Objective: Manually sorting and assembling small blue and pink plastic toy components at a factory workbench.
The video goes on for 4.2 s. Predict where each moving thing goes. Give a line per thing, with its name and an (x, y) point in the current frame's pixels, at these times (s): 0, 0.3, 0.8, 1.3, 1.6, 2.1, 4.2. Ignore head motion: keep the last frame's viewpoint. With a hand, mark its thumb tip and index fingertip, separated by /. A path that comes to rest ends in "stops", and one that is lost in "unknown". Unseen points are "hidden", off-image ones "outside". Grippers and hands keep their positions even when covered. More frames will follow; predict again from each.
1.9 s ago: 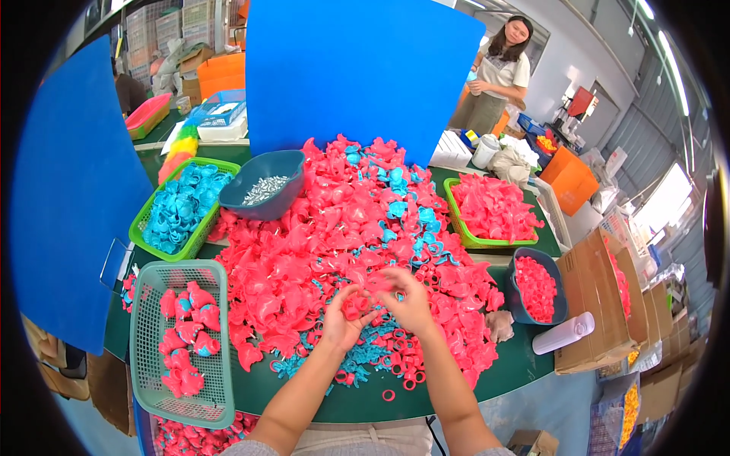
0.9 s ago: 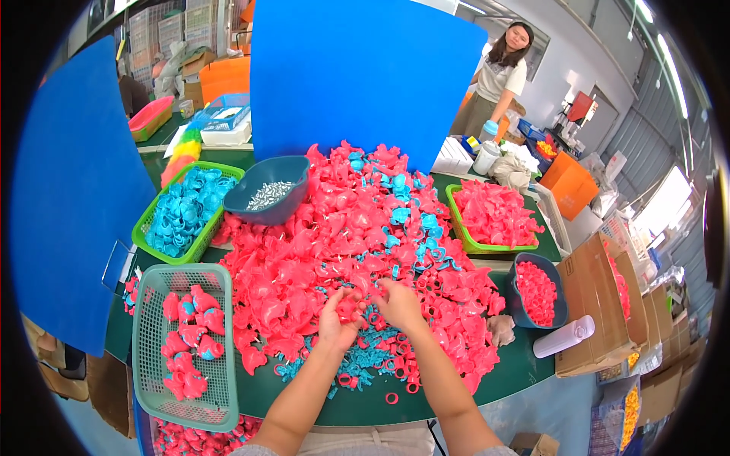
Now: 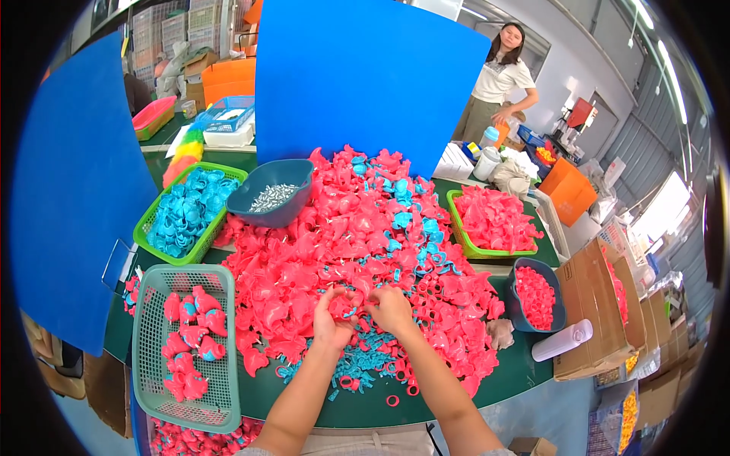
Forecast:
left hand: (330, 287)/(342, 288) (331, 288)/(342, 289) (331, 294)/(341, 294) (327, 292)/(338, 292) (318, 287)/(326, 289) (330, 288)/(331, 286) (345, 294)/(345, 292)
right hand: (370, 306)/(373, 297) (374, 296)/(378, 297) (367, 305)/(372, 304) (360, 294)/(364, 287) (362, 309)/(362, 295) (404, 297)/(406, 290) (413, 281)/(414, 277)

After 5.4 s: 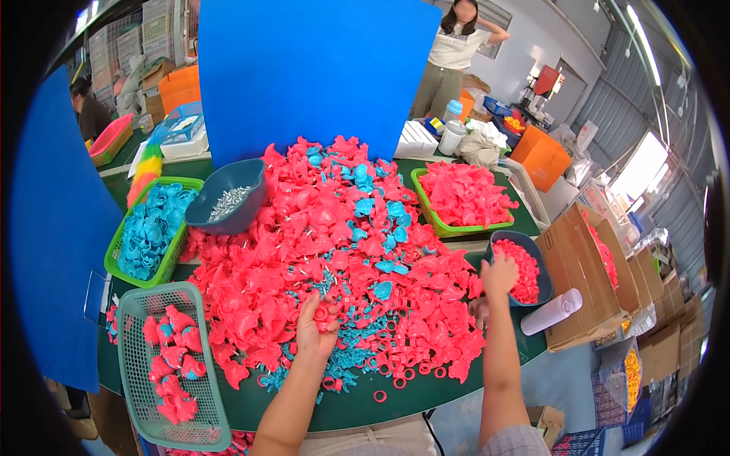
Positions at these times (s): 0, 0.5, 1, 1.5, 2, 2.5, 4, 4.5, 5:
handful of small pink rings: (326, 315) (340, 318) (460, 309) hidden hidden hidden hidden hidden hidden
dark blue bowl of pink rings: (519, 269) (501, 273) (503, 277) (496, 273) stops
pink plastic toy shell: hidden hidden hidden hidden hidden hidden (378, 296) (397, 296) hidden
left hand: (317, 295)/(318, 292) (332, 298)/(335, 298) (477, 309)/(469, 293) (419, 312)/(410, 294) (339, 313)/(340, 304) (339, 298)/(335, 288) (340, 292)/(340, 283) (325, 285)/(327, 282) (276, 269)/(277, 264)
right hand: (486, 265)/(500, 258) (475, 297)/(478, 296) (476, 296)/(457, 289) (526, 265)/(524, 260) (363, 290)/(364, 279) (401, 270)/(401, 260) (376, 304)/(382, 291) (402, 282)/(401, 281) (401, 275)/(415, 259)

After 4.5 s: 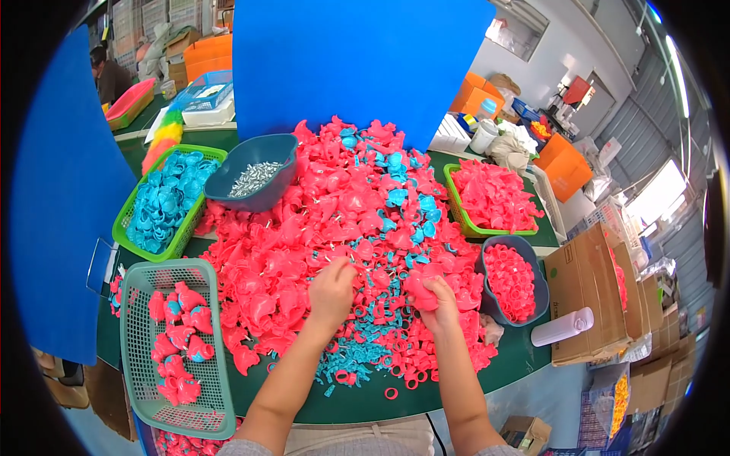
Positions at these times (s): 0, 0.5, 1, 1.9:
left hand: (349, 276)/(352, 273) (300, 255)/(301, 250) (326, 271)/(331, 259) (316, 278)/(313, 268)
right hand: (427, 280)/(425, 278) (427, 273)/(444, 259) (345, 280)/(351, 286) (325, 283)/(338, 298)

